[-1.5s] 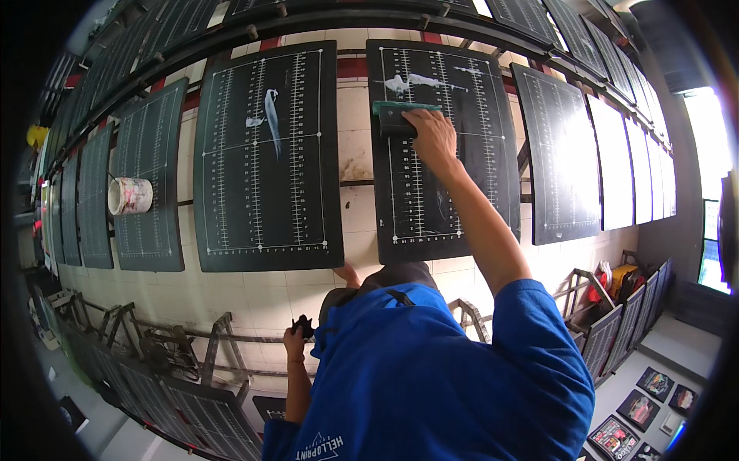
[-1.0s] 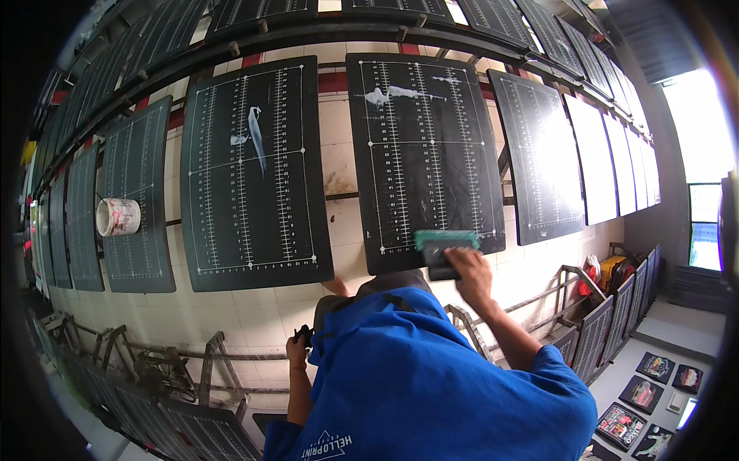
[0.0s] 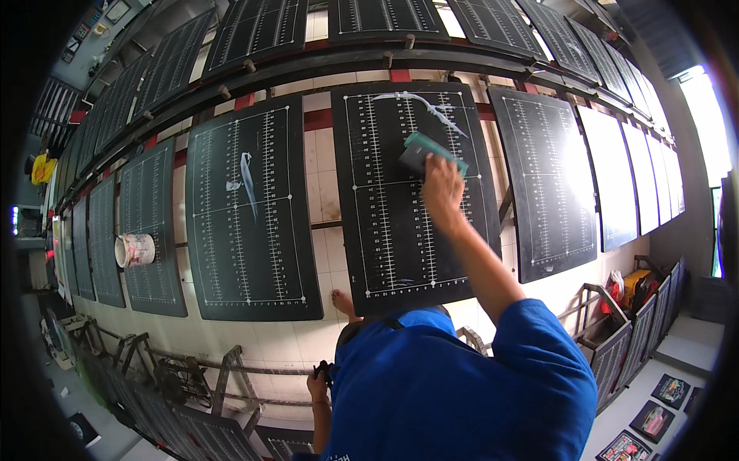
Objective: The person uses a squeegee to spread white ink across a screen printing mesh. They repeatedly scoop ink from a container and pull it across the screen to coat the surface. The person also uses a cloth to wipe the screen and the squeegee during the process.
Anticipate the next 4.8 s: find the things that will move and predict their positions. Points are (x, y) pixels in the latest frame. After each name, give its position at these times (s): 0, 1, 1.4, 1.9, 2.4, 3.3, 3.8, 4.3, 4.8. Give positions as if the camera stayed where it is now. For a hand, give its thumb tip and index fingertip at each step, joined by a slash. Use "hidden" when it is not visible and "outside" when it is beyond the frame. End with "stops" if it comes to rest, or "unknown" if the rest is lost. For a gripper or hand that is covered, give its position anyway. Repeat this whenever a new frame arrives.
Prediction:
black squeegee with green blade: (430, 156) (430, 109) (439, 168) (456, 225) (350, 199) (271, 226) (338, 247) (456, 95) (343, 99)
small black cloth: (323, 371) (324, 378) (295, 357) (257, 342) (254, 352) (257, 356) (272, 350) (304, 368) (344, 389)
left hand: (322, 370)/(322, 372) (322, 378)/(322, 381) (293, 355)/(292, 357) (254, 339)/(255, 341) (251, 350)/(253, 351) (253, 354)/(256, 355) (270, 348)/(272, 349) (300, 364)/(304, 365) (343, 389)/(344, 390)
right hand: (435, 177)/(432, 157) (455, 114)/(439, 102) (463, 183)/(455, 170) (469, 230)/(471, 229) (364, 211)/(356, 209) (279, 250)/(289, 240) (351, 266)/(365, 255) (465, 102)/(471, 99) (360, 104)/(358, 100)

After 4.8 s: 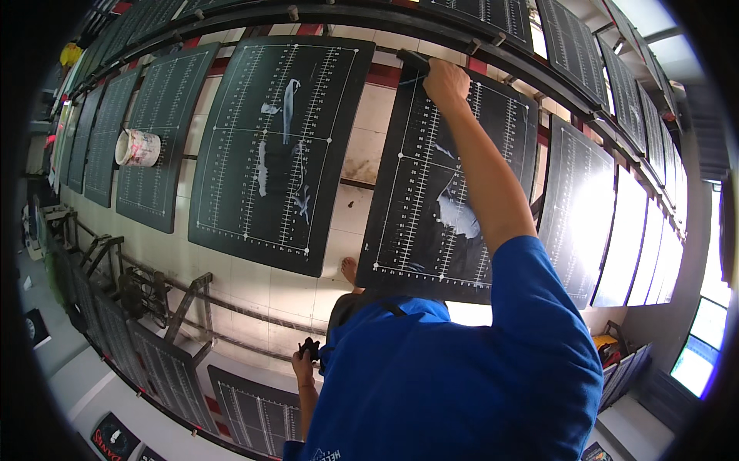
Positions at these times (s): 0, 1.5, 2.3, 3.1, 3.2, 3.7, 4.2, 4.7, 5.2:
black squeegee with green blade: (417, 65) (452, 253) (454, 169) (237, 200) (246, 209) (351, 183) (419, 211) (442, 292) (497, 158)
small black cloth: (309, 349) (303, 307) (309, 337) (309, 335) (305, 334) (297, 324) (304, 324) (306, 301) (296, 311)
left hand: (308, 349)/(308, 351) (301, 306)/(300, 306) (307, 336)/(308, 335) (307, 337)/(309, 337) (303, 336)/(304, 336) (294, 325)/(296, 325) (301, 323)/(301, 323) (305, 298)/(304, 299) (295, 309)/(293, 310)
right hand: (433, 76)/(432, 71) (479, 270)/(474, 254) (471, 173)/(466, 175) (253, 205)/(255, 192) (265, 217)/(265, 201) (371, 198)/(375, 180) (441, 232)/(432, 216) (452, 313)/(449, 293) (508, 179)/(505, 159)

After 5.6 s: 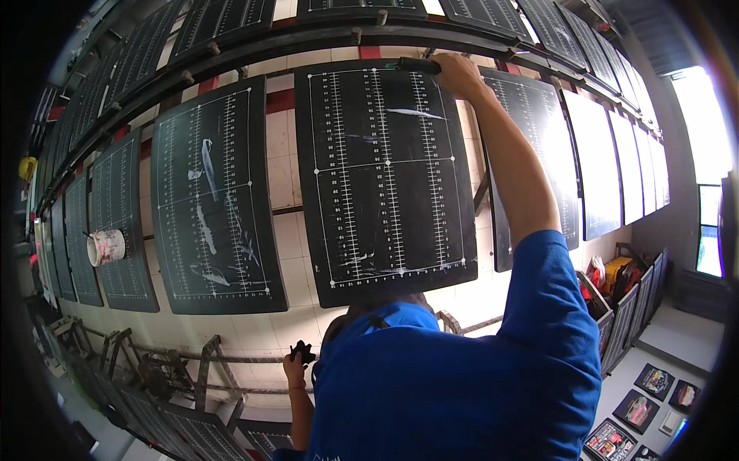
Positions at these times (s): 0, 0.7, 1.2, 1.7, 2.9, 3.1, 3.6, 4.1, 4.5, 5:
black squeegee with green blade: (417, 66) (402, 159) (418, 227) (211, 171) (234, 134) (364, 132) (362, 200) (362, 135) (387, 151) (375, 82)
small black cloth: (303, 352) (267, 334) (244, 326) (246, 342) (242, 339) (225, 343) (366, 395) (619, 414) (352, 345) (303, 368)
left hand: (298, 352)/(299, 350) (265, 332)/(266, 335) (240, 324)/(241, 325) (241, 341)/(244, 341) (238, 339)/(241, 338) (221, 339)/(221, 338) (343, 422)/(331, 407) outside (358, 352)/(343, 335) (300, 367)/(286, 362)
right hand: (439, 74)/(428, 63) (432, 178)/(418, 160) (434, 234)/(436, 227) (221, 167)/(222, 163) (239, 136)/(247, 126) (376, 151)/(380, 133) (385, 222)/(367, 201) (388, 148)/(372, 130) (412, 172)/(391, 151) (405, 80)/(387, 72)

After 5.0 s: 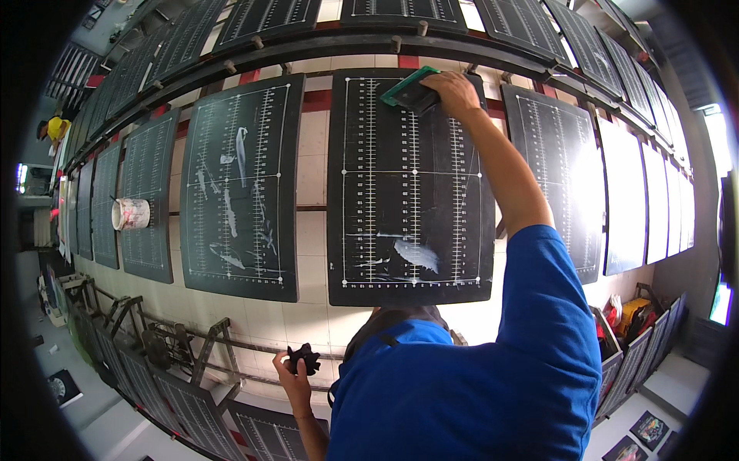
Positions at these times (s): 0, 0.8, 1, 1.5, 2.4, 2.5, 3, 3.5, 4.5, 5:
black squeegee with green blade: (412, 91) (453, 269) (470, 259) (474, 205) (397, 215) (397, 240) (370, 210) (403, 279) (364, 197) (219, 259)
small black cloth: (303, 360) (314, 327) (311, 317) (307, 341) (308, 333) (312, 338) (332, 339) (384, 360) (358, 356) (332, 356)
left hand: (300, 359)/(288, 352) (311, 324)/(305, 321) (308, 316)/(302, 312) (305, 337)/(299, 334) (307, 330)/(302, 328) (311, 336)/(306, 334) (330, 340)/(324, 339) (382, 361)/(376, 362) (356, 359)/(348, 360) (329, 354)/(326, 356)
right hand: (441, 92)/(424, 82) (474, 288)/(470, 266) (480, 286)/(482, 263) (495, 227)/(488, 209) (422, 235)/(414, 216) (421, 260)/(410, 241) (399, 225)/(386, 206) (426, 269)/(408, 272) (377, 193)/(358, 187) (224, 258)/(225, 239)

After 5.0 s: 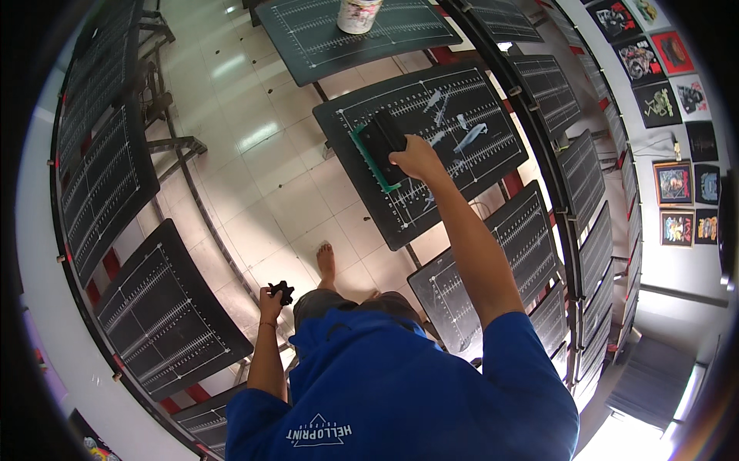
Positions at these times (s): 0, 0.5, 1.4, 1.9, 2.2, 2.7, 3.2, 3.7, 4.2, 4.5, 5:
black squeegee with green blade: (380, 150) (375, 206) (548, 242) (465, 307) (455, 275) (465, 336) (491, 350) (526, 300) (478, 211) (483, 173) (476, 143)
small black cloth: (281, 293) (286, 280) (311, 330) (338, 348) (357, 348) (358, 358) (414, 347) (373, 341) (347, 326) (324, 302) (292, 273)
left hand: (281, 290)/(274, 287) (285, 281)/(277, 276) (310, 335)/(307, 329) (336, 354)/(332, 347) (356, 355)/(353, 348) (357, 363)/(355, 357) (412, 352)/(409, 347) (373, 344)/(371, 339) (346, 329)/(344, 325) (322, 305)/(321, 300) (293, 273)/(293, 271)
right hand: (394, 159)/(402, 150) (377, 234)/(382, 225) (549, 254)/(554, 248) (470, 319)/(467, 305) (469, 287)/(465, 279) (481, 339)/(473, 336) (508, 350)/(499, 348) (528, 313)/(526, 304) (483, 224)/(480, 216) (486, 170)/(485, 171) (491, 154)/(493, 155)

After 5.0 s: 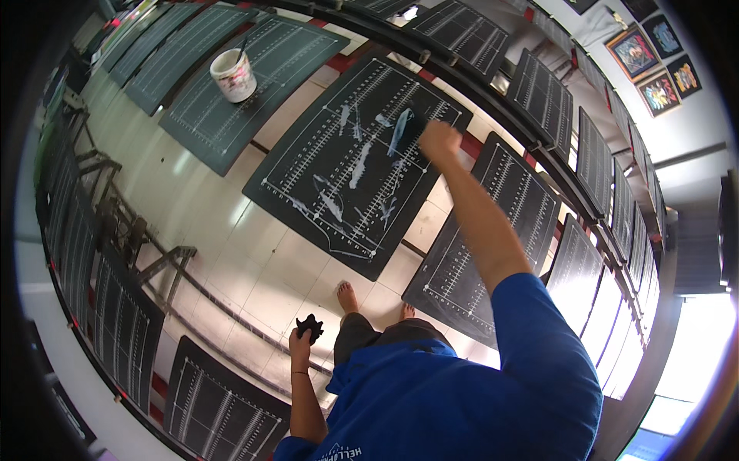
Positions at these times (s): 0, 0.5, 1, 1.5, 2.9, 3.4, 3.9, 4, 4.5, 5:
black squeegee with green blade: (413, 130) (468, 163) (488, 344) (487, 335) (529, 255) (545, 187) (493, 215) (501, 180) (512, 226) (549, 191)
small black cloth: (309, 328) (303, 304) (304, 280) (314, 302) (330, 312) (315, 356) (327, 365) (323, 366) (329, 381) (313, 363)
left hand: (310, 329)/(310, 326) (304, 304)/(304, 303) (308, 279)/(306, 278) (316, 302)/(313, 301) (330, 313)/(328, 313) (317, 356)/(314, 355) (327, 367)/(324, 366) (325, 367)/(321, 366) (331, 380)/(330, 376) (315, 365)/(313, 360)
right hand: (433, 133)/(437, 132) (480, 184)/(484, 179) (485, 364)/(495, 348) (482, 354)/(491, 338) (531, 275)/(532, 259) (553, 204)/(551, 192) (507, 228)/(502, 217) (512, 193)/(505, 185) (522, 238)/(517, 225) (557, 209)/(554, 198)

